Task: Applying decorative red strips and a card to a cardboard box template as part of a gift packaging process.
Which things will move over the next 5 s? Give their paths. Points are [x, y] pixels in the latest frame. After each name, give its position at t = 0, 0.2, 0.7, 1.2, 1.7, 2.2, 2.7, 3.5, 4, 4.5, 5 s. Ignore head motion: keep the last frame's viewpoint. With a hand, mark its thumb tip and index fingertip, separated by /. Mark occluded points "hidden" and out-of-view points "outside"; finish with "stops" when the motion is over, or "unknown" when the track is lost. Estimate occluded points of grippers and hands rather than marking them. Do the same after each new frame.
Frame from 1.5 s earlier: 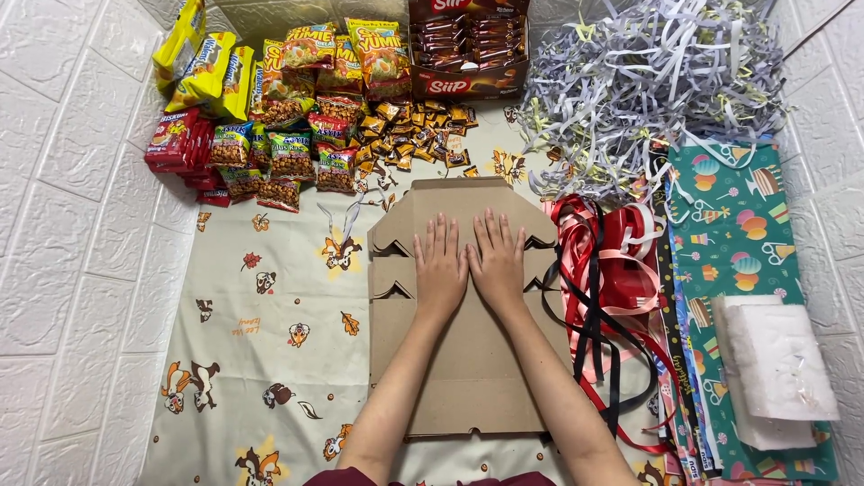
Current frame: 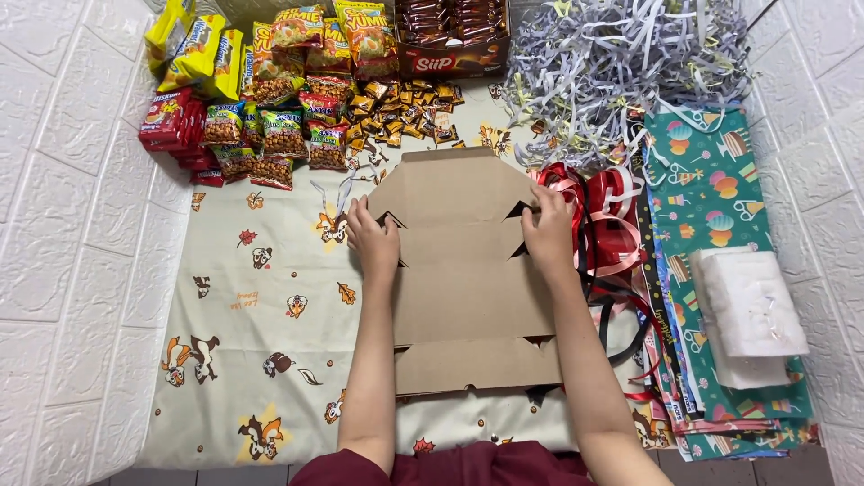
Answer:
brown cardboard box template with red underside: [463, 273] [463, 267] [457, 254] [455, 231] [447, 236] [450, 230] [455, 224] [447, 215] [448, 210] [448, 191] [445, 197]
stack of flat cardboard box templates: [463, 277] [462, 270] [457, 256] [454, 231] [449, 239] stops
left hand: [388, 222]/[364, 197] [386, 210]/[358, 199] [382, 186]/[368, 184] [370, 172]/[345, 161] [486, 242]/[483, 220] [486, 235]/[483, 211] [492, 236]/[492, 213] [469, 235]/[459, 206] [495, 242]/[489, 214] [481, 227]/[484, 201] [480, 227]/[482, 202]
right hand: [526, 213]/[531, 190] [520, 199]/[533, 175] [510, 176]/[523, 161] [519, 199]/[523, 187] [523, 313]/[531, 292] [529, 296]/[535, 275] [540, 276]/[552, 266] [523, 320]/[513, 270] [531, 276]/[529, 251] [504, 249]/[504, 224] [500, 290]/[507, 253]

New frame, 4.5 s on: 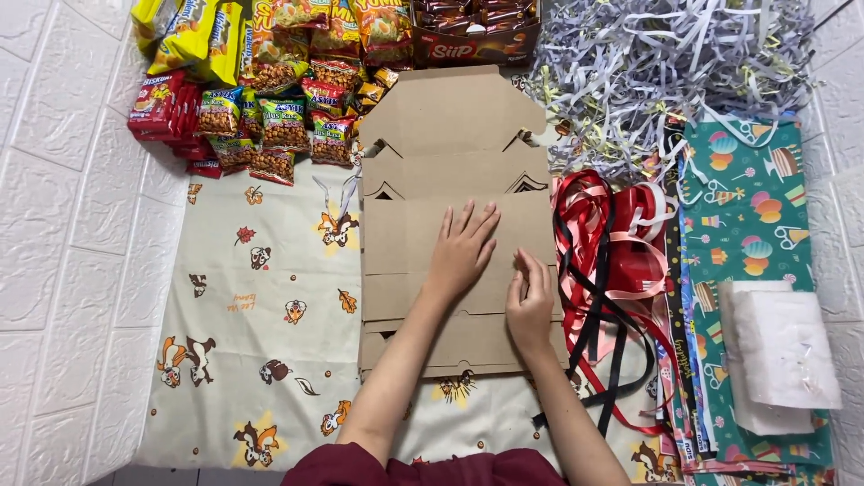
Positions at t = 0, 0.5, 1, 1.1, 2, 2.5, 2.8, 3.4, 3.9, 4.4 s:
left hand: [494, 241]/[498, 212] [492, 242]/[496, 213] [495, 248]/[495, 217] [501, 255]/[496, 217] [498, 256]/[494, 219] [466, 241]/[464, 206] [438, 235]/[449, 211] [392, 291]/[385, 290] [489, 236]/[482, 207] [489, 238]/[483, 206]
right hand: [518, 273]/[521, 247] [510, 313]/[521, 273] [509, 323]/[502, 286] [507, 323]/[498, 287] [496, 298]/[495, 267] [482, 222]/[478, 194] [479, 223]/[477, 194] [480, 225]/[477, 197] [507, 235]/[487, 211] [526, 231]/[541, 199]

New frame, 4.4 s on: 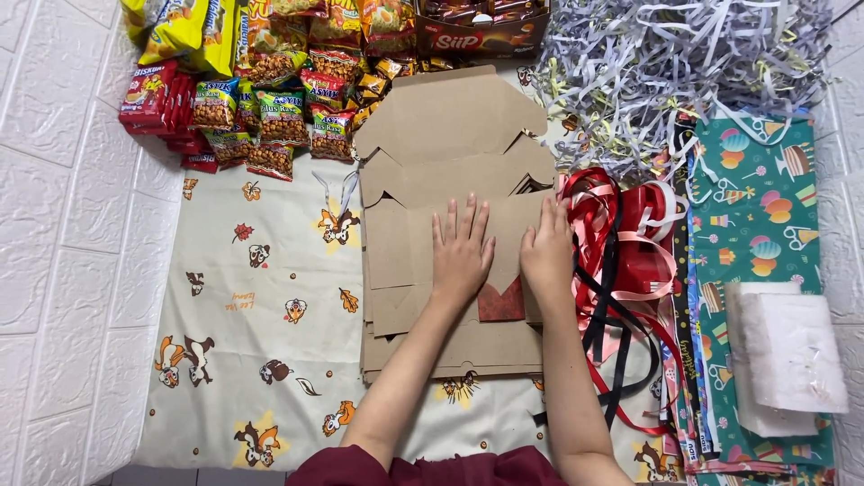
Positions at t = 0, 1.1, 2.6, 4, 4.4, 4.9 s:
brown cardboard box template with red underside: [459, 198] [458, 198] [457, 197] [465, 227] [461, 231] [462, 234]
left hand: [493, 239]/[487, 205] [486, 233]/[486, 203] [496, 233]/[483, 202] [499, 259]/[491, 225] [511, 252]/[492, 217] [509, 250]/[481, 212]
right hand: [531, 231]/[548, 199] [545, 261]/[536, 245] [509, 269]/[493, 236] [541, 299]/[513, 270] [554, 244]/[561, 197] [530, 246]/[512, 206]

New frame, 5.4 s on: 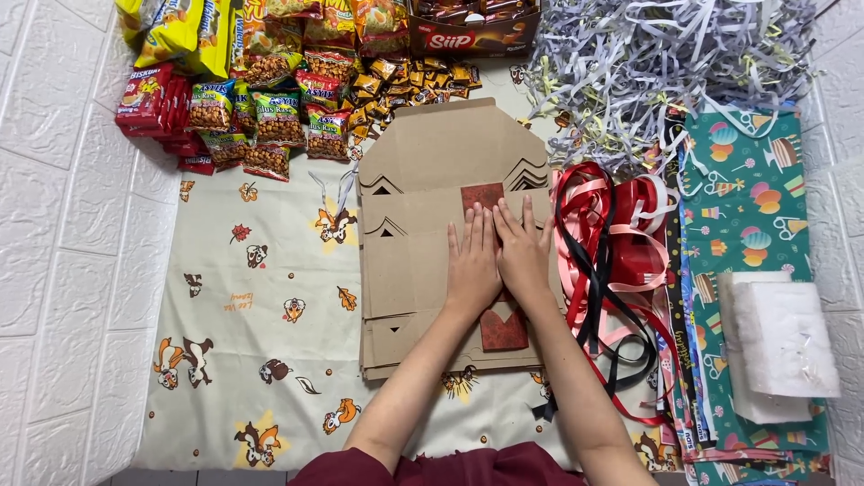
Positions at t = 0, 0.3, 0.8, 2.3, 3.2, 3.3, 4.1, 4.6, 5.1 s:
left hand: [501, 251]/[489, 213] [497, 253]/[489, 212] [493, 255]/[487, 212] [496, 249]/[487, 213] [488, 263]/[486, 217] [487, 263]/[485, 217] [495, 251]/[485, 219] stops
right hand: [507, 251]/[494, 209] [511, 239]/[494, 198] [506, 231]/[493, 191] [523, 199]/[526, 145] [478, 204]/[486, 161] [478, 204]/[485, 160] [494, 177]/[482, 130] [487, 179]/[483, 137] [475, 200]/[490, 164]

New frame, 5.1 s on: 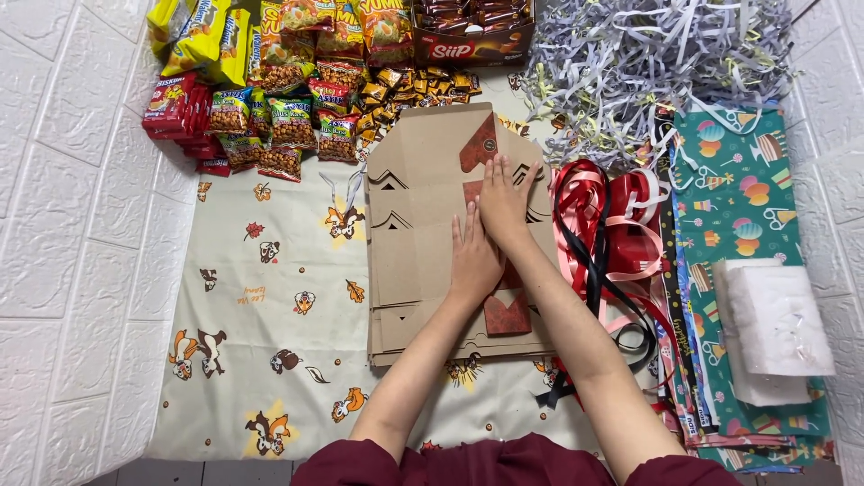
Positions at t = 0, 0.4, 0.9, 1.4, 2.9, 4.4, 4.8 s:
brown cardboard box template with red underside: [455, 224] [456, 223] [456, 222] [455, 222] [457, 198] stops
left hand: [500, 246]/[490, 208] [499, 245]/[492, 207] [489, 249]/[490, 204] [496, 237]/[488, 204] [399, 288]/[409, 275] [422, 314]/[416, 299] [422, 311]/[424, 305]
right hand: [478, 196]/[492, 163] [480, 196]/[495, 173] [500, 219]/[494, 192] [513, 270]/[502, 229] [475, 226]/[487, 198] stops

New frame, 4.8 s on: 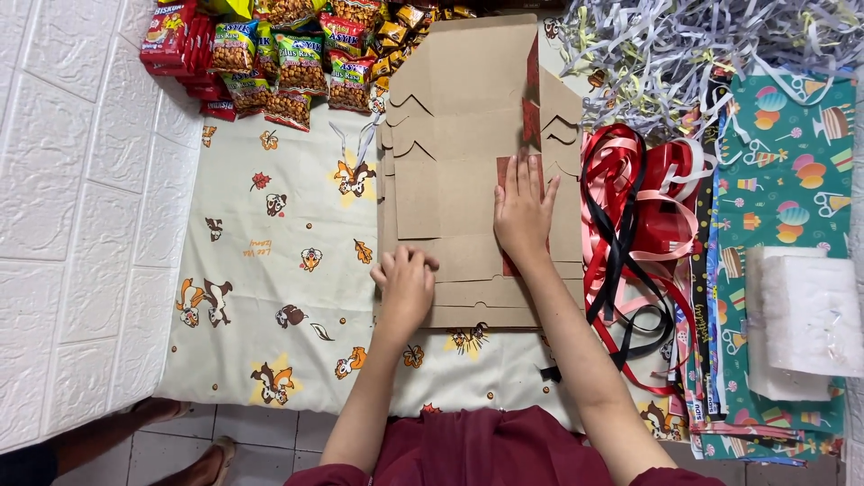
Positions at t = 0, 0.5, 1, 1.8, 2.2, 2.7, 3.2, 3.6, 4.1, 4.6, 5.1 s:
left hand: [430, 271]/[432, 265] [453, 283]/[440, 248] [458, 274]/[439, 249] [429, 248]/[428, 250] [412, 195]/[413, 175] stops

